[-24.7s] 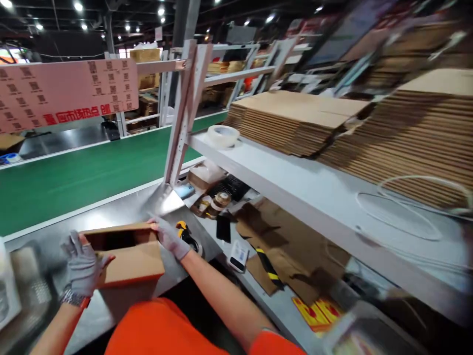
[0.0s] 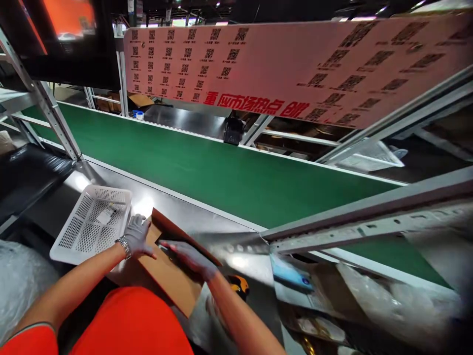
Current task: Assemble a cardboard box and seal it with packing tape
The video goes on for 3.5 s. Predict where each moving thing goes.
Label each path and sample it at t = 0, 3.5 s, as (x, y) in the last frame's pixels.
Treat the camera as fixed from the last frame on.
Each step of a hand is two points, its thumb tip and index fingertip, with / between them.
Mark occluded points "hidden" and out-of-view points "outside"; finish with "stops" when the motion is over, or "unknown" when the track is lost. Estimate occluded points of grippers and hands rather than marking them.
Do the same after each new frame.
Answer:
brown cardboard box: (176, 264) (177, 279)
yellow tape dispenser: (236, 287) (188, 255)
left hand: (157, 259)/(150, 227) (164, 224)/(159, 233)

